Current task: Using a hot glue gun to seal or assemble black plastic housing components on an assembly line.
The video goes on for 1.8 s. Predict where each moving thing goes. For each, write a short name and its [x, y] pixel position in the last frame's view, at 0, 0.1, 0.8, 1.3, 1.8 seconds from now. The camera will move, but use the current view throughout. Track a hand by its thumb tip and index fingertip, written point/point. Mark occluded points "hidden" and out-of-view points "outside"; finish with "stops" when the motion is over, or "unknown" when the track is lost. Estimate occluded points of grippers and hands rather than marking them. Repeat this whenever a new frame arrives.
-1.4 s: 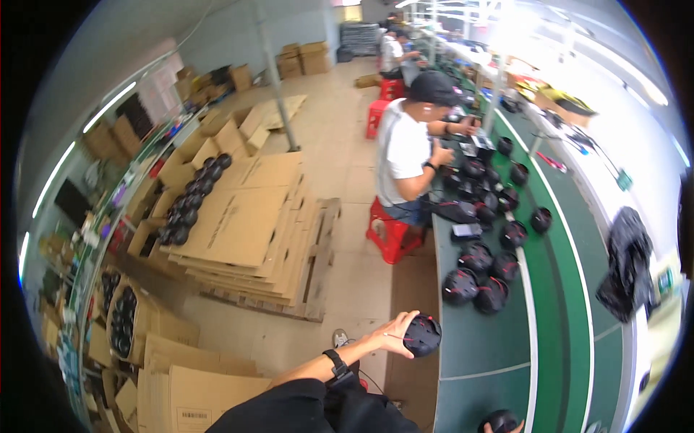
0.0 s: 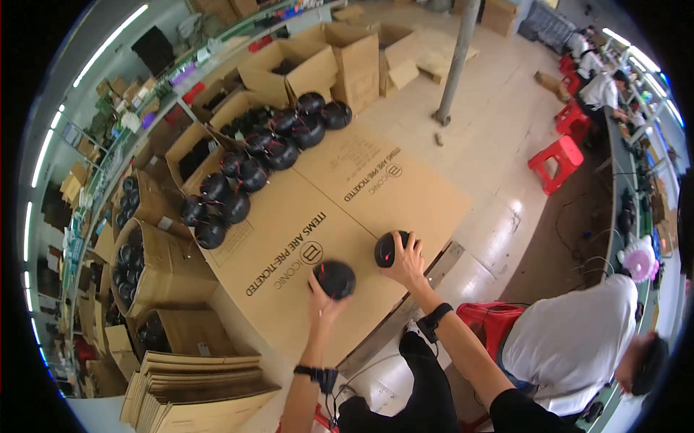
round black plastic housing with red wire: [334, 279] [333, 238] [327, 153] stops
round black plastic housing with red wire: [393, 249] [385, 245] [384, 178] [354, 133] [354, 133]
left hand: [350, 297]/[309, 270] [347, 258]/[307, 233] [332, 271]/[319, 256] [334, 270]/[320, 258] [332, 249]/[321, 236]
right hand: [382, 270]/[394, 231] [377, 267]/[388, 228] [376, 199]/[388, 163] [353, 139]/[372, 127] [425, 377]/[425, 372]

